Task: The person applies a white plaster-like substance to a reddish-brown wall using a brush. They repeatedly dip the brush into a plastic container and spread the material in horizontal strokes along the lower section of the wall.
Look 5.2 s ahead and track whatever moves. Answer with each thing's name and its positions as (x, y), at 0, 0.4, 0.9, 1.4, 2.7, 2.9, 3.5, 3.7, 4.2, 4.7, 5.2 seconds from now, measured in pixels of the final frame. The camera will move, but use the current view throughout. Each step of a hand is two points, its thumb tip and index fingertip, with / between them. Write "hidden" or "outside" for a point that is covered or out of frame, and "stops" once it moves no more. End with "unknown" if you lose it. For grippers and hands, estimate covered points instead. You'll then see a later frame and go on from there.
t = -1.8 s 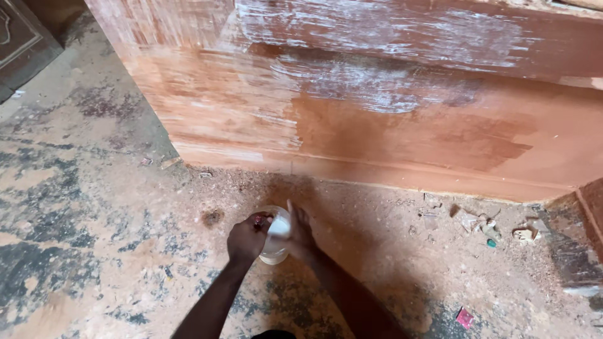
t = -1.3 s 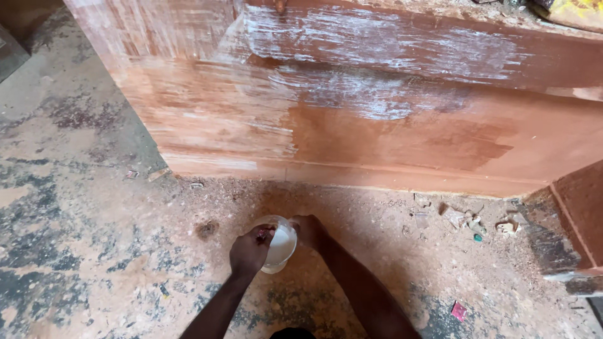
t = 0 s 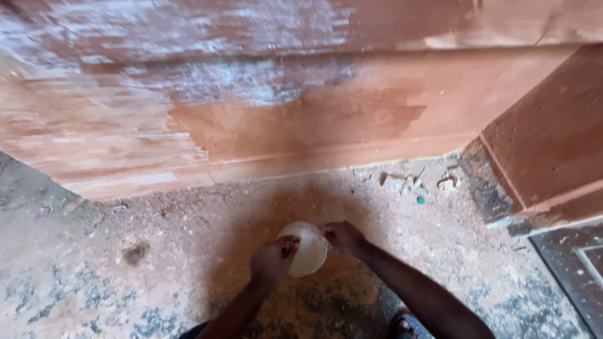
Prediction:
red-handled paintbrush: (288, 245) (294, 249) (291, 244) (292, 248) (280, 252) (284, 256) (295, 251) (293, 245) (251, 144) (279, 105) (258, 101)
left hand: (297, 244)/(296, 240) (300, 250)/(299, 240) (295, 243)/(290, 242) (299, 250)/(296, 246) (282, 251)/(285, 248) (286, 260)/(290, 253) (302, 254)/(302, 242) (297, 249)/(295, 239) (262, 162)/(248, 145) (289, 112)/(277, 94) (253, 108)/(251, 92)
right hand: (324, 234)/(323, 232) (323, 220)/(323, 211) (308, 221)/(310, 210) (309, 221)/(309, 210) (306, 217)/(306, 207) (305, 221)/(304, 211) (308, 233)/(307, 222) (312, 225)/(310, 210) (327, 161)/(332, 128) (325, 125)/(333, 87) (325, 115)/(337, 73)

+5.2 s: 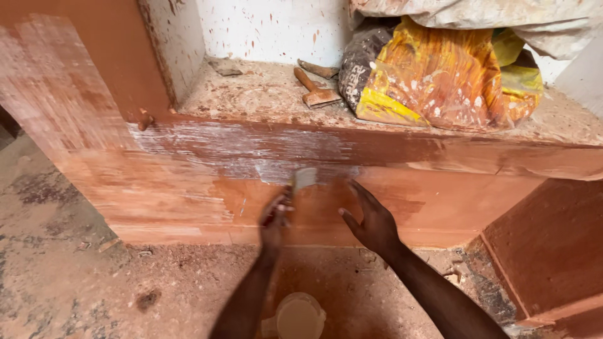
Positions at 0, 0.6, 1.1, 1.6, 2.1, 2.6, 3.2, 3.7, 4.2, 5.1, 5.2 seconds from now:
red-handled paintbrush: (287, 193) (216, 200) (328, 204) (222, 196) (254, 202) (307, 206) (172, 205) (287, 208) (213, 203) (288, 316) (289, 319)
left hand: (283, 198)/(283, 185) (229, 203)/(217, 191) (326, 208)/(328, 196) (215, 200)/(215, 188) (257, 202)/(261, 193) (303, 214)/(308, 205) (179, 209)/(174, 200) (290, 212)/(294, 207) (205, 203)/(207, 198) (290, 311)/(293, 311) (293, 313)/(295, 318)
right hand: (339, 213)/(352, 181) (322, 225)/(320, 190) (345, 217)/(344, 184) (333, 227)/(333, 195) (327, 232)/(329, 201) (333, 229)/(335, 199) (328, 233)/(330, 204) (328, 239)/(332, 209) (327, 246)/(330, 216) (339, 286)/(346, 252) (339, 293)/(345, 259)

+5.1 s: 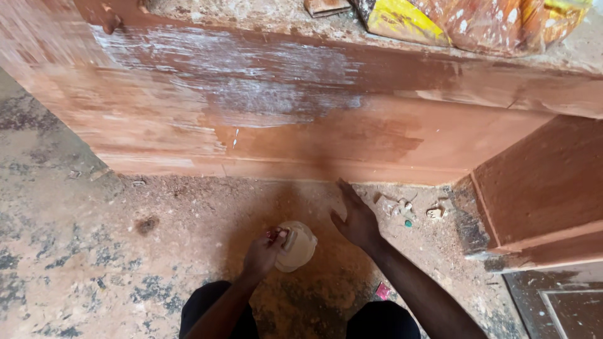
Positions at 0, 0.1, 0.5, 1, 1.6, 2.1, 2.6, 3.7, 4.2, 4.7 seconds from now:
red-handled paintbrush: (282, 237) (283, 240) (286, 240) (288, 248) (286, 243) (284, 247) (285, 216) (405, 109) (255, 103) (261, 108)
left hand: (283, 233)/(287, 233) (287, 235)/(288, 239) (294, 237)/(292, 233) (296, 251)/(292, 246) (296, 242)/(293, 240) (291, 244)/(290, 246) (280, 217)/(280, 215) (399, 133)/(405, 128) (250, 100)/(254, 91) (281, 111)/(279, 104)
right hand: (331, 212)/(340, 181) (331, 218)/(339, 188) (332, 227)/(340, 197) (330, 227)/(338, 198) (328, 224)/(336, 194) (328, 222)/(335, 192) (335, 207)/(345, 177) (379, 138)/(395, 100) (355, 135)/(369, 103) (351, 142)/(366, 110)

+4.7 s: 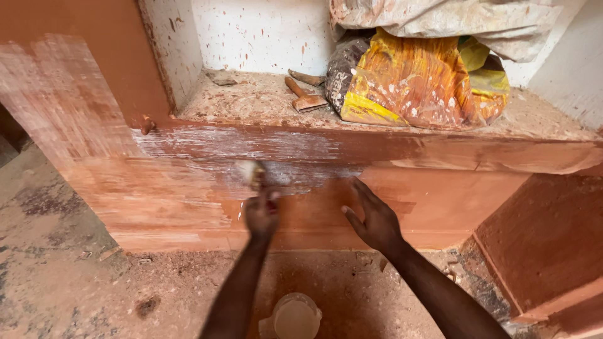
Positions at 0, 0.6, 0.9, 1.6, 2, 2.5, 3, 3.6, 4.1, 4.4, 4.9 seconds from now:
red-handled paintbrush: (262, 186) (345, 188) (252, 196) (323, 199) (332, 195) (207, 207) (315, 204) (363, 261) (333, 303) (320, 310) (299, 328)
left hand: (279, 187)/(278, 181) (347, 195)/(352, 188) (250, 194)/(254, 187) (344, 201)/(342, 199) (332, 202)/(337, 200) (224, 202)/(220, 197) (332, 206)/(333, 203) (362, 255)/(366, 225) (336, 306)/(349, 271) (297, 280)/(289, 256) (291, 277)/(282, 254)
right hand: (343, 210)/(354, 182) (372, 216)/(380, 187) (354, 218)/(356, 188) (365, 226)/(373, 195) (366, 227)/(374, 198) (353, 233)/(361, 205) (365, 242)/(375, 214) (360, 272)/(369, 249) (329, 301)/(330, 293) (322, 309)/(324, 305) (300, 336)/(302, 315)

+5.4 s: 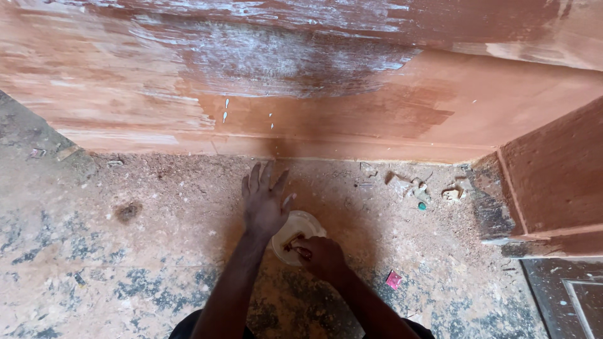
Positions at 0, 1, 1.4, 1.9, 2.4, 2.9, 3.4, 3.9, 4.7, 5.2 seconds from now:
red-handled paintbrush: (297, 247) (329, 243) (343, 246) (340, 240) (336, 241) (352, 247) (364, 244) (342, 218) (493, 91) (404, 89)
left hand: (294, 196)/(285, 170) (299, 203)/(292, 178) (300, 204)/(294, 178) (299, 203)/(291, 177) (299, 204)/(292, 176) (303, 205)/(298, 175) (303, 203)/(297, 176) (313, 186)/(302, 151) (346, 132)/(325, 83) (349, 145)/(323, 95)
right hand: (300, 256)/(295, 246) (341, 255)/(337, 247) (356, 259)/(351, 251) (359, 251)/(355, 239) (358, 232)/(349, 239) (373, 241)/(367, 248) (387, 241)/(381, 246) (370, 225)/(364, 219) (511, 108)/(503, 98) (400, 109)/(399, 100)

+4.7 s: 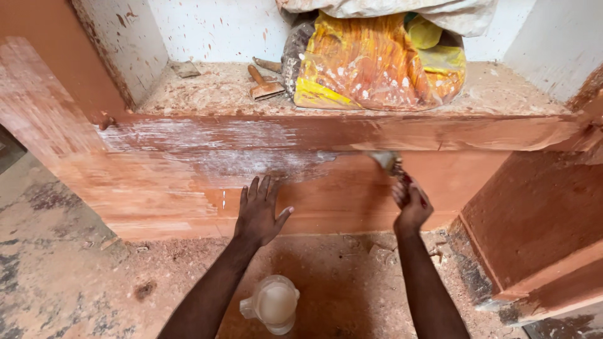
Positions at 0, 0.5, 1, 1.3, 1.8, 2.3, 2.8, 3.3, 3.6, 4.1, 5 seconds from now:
red-handled paintbrush: (399, 172) (332, 177) (301, 174) (387, 182) (313, 183) (306, 183) (387, 190) (267, 216) (316, 194) (341, 199) (384, 205)
left hand: (291, 209)/(275, 179) (292, 218)/(272, 187) (276, 228)/(257, 196) (289, 234)/(273, 201) (286, 234)/(269, 200) (282, 227)/(263, 196) (293, 207)/(276, 175) (269, 207)/(253, 176) (271, 212)/(259, 180) (279, 214)/(267, 182) (283, 207)/(268, 176)
right hand: (413, 182)/(408, 176) (333, 191)/(331, 185) (310, 188)/(308, 185) (397, 199)/(398, 190) (313, 198)/(314, 190) (317, 191)/(312, 187) (390, 205)/(393, 198) (269, 214)/(268, 205) (329, 203)/(328, 198) (343, 213)/(342, 207) (382, 220)/(389, 213)

